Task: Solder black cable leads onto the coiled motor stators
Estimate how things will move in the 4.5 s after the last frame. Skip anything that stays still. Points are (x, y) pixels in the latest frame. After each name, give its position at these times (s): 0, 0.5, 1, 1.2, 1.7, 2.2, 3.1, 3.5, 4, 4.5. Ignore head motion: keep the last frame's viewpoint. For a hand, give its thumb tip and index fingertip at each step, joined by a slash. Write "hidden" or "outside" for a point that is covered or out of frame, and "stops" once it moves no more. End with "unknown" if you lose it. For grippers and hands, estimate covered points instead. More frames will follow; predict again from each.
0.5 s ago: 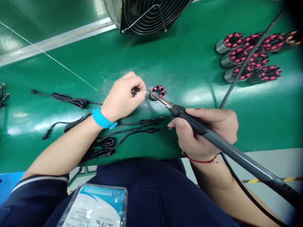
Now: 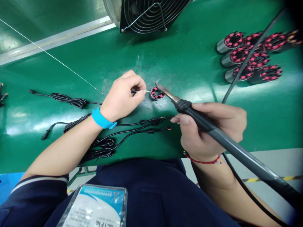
soldering iron: (213, 131) (186, 99) (168, 92) (166, 95) (171, 93) (180, 97) (187, 93) (214, 131) (211, 130) (208, 116)
red-coiled motor stator: (157, 93) (158, 92) (155, 87) (154, 87) (155, 89) stops
thin silver solder wire: (62, 63) (55, 59) (44, 58) (40, 54) (41, 42) (43, 49) (50, 58) (56, 63) (59, 65) (57, 63)
right hand: (175, 118)/(189, 105) (159, 96)/(157, 74) (151, 90)/(148, 71) (151, 94)/(149, 74) (150, 93)/(151, 69) (159, 98)/(156, 74) (164, 87)/(168, 63) (176, 116)/(184, 105) (174, 116)/(183, 104) (174, 107)/(175, 90)

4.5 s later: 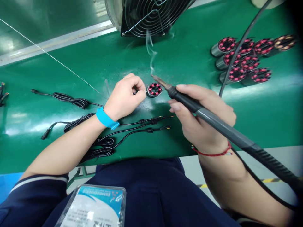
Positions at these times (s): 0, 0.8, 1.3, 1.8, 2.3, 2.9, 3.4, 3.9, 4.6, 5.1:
soldering iron: (204, 113) (164, 94) (162, 95) (160, 95) (161, 98) (173, 92) (163, 95) (241, 77) (182, 94) (161, 98)
red-coiled motor stator: (154, 90) (150, 89) (152, 94) (149, 93) (147, 95) (127, 73) stops
red-coiled motor stator: (232, 75) (232, 75) (232, 75) (232, 75) (232, 75) (232, 75) (232, 75) (232, 75) (232, 75) (151, 95)
bundled black cable: (71, 100) (71, 100) (71, 99) (72, 100) (72, 100) (56, 101) stops
thin silver solder wire: (61, 64) (45, 52) (37, 59) (43, 64) (40, 48) (18, 29) (20, 27) (33, 37) (28, 31) (30, 40)
left hand: (140, 94)/(141, 96) (138, 93)/(141, 92) (138, 91)/(136, 94) (145, 92)/(138, 97) (144, 100)/(140, 104) (116, 74)/(118, 66) (140, 89)/(141, 84) (141, 97)/(139, 102) (136, 93)/(138, 95) (135, 96)/(138, 94)
right hand: (172, 106)/(173, 90) (153, 94)/(145, 77) (151, 100)/(146, 77) (147, 100)/(144, 77) (149, 93)/(145, 78) (155, 90)/(156, 70) (145, 97)/(144, 77) (216, 75)/(225, 47) (161, 96)/(162, 76) (146, 106)/(147, 82)

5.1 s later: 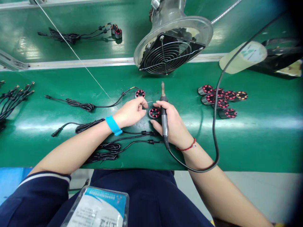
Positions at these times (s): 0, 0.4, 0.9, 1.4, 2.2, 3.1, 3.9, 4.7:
soldering iron: (164, 117) (162, 119) (165, 119) (183, 114) (178, 119) (169, 121) (169, 120) (178, 117)
red-coiled motor stator: (154, 113) (153, 115) (154, 114) (162, 110) (159, 112) (158, 114) (160, 113) (164, 112)
thin silver solder wire: (80, 61) (91, 61) (85, 65) (94, 62) (81, 62) (86, 63) (82, 64) (89, 67)
left hand: (143, 112)/(146, 110) (149, 115)/(143, 117) (148, 112)/(145, 116) (155, 117)/(153, 111) (147, 104)/(147, 103) (149, 107)/(146, 110) (150, 106)/(144, 112) (144, 134)/(145, 131)
right hand: (151, 121)/(155, 103) (150, 121)/(150, 107) (151, 121)/(155, 104) (156, 118)/(173, 98) (158, 120)/(168, 102) (157, 121)/(157, 105) (157, 120)/(157, 104) (167, 117)/(168, 99)

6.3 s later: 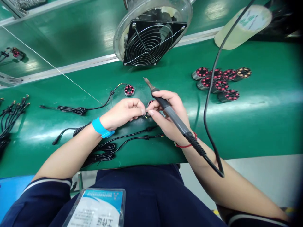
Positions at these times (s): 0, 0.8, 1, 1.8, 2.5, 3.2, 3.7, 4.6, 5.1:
soldering iron: (170, 112) (192, 113) (198, 113) (175, 112) (162, 112) (160, 113) (169, 108) (181, 115) (193, 134)
thin silver solder wire: (64, 74) (67, 79) (71, 82) (74, 84) (70, 79) (70, 76) (75, 72) (75, 74) (79, 76)
left hand: (144, 112)/(143, 114) (137, 108)/(137, 109) (136, 108)/(136, 109) (137, 107)/(137, 109) (137, 107)/(138, 109) (135, 106)/(137, 105) (144, 107)/(141, 108) (137, 110)/(138, 112) (137, 110)/(137, 112)

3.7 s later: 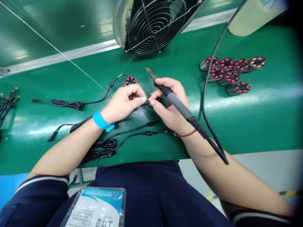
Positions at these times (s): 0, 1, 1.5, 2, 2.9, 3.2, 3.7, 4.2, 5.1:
soldering iron: (175, 101) (190, 109) (201, 130) (201, 131) (170, 105) (161, 102) (166, 101) (174, 98) (165, 101)
thin silver solder wire: (66, 58) (67, 60) (71, 64) (74, 66) (67, 60) (65, 62) (62, 62) (74, 53) (70, 57)
left hand: (146, 100)/(143, 102) (138, 104)/(139, 106) (139, 103)/(139, 106) (139, 103)/(139, 106) (138, 102)/(140, 104) (139, 100)/(141, 103) (141, 98)/(140, 98) (146, 99)/(145, 103) (139, 100)/(140, 102)
right hand: (149, 102)/(155, 83) (164, 98)/(163, 84) (171, 122)/(178, 112) (170, 123)/(176, 114) (153, 106)/(148, 86) (151, 100)/(144, 85) (151, 100)/(150, 81) (149, 99)/(155, 77) (151, 98)/(148, 82)

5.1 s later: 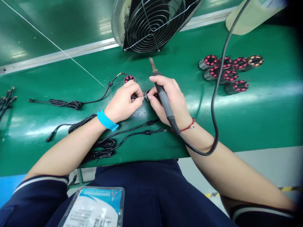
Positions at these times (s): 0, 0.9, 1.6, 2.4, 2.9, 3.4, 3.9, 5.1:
soldering iron: (164, 100) (201, 127) (204, 126) (183, 101) (165, 98) (160, 101) (159, 99) (182, 89)
red-coiled motor stator: (150, 96) (152, 95) (152, 95) (151, 95) (149, 95) (151, 99) (148, 98) (127, 90)
bundled black cable: (80, 124) (84, 121) (85, 122) (82, 123) (79, 124) (75, 127) (75, 126) hidden
thin silver solder wire: (68, 55) (76, 62) (78, 64) (71, 61) (64, 57) (57, 69) (58, 66) (37, 44)
left hand: (138, 99)/(139, 101) (139, 99)/(139, 102) (138, 99)/(138, 101) (138, 98)/(139, 99) (137, 97)/(139, 94) (140, 95)/(137, 97) (136, 92)/(133, 98) (134, 92)/(126, 79)
right hand: (150, 98)/(147, 80) (172, 118)/(177, 109) (175, 118)/(181, 108) (157, 98)/(152, 84) (153, 98)/(149, 80) (150, 103)/(145, 84) (147, 103)/(144, 82) (166, 89)/(171, 68)

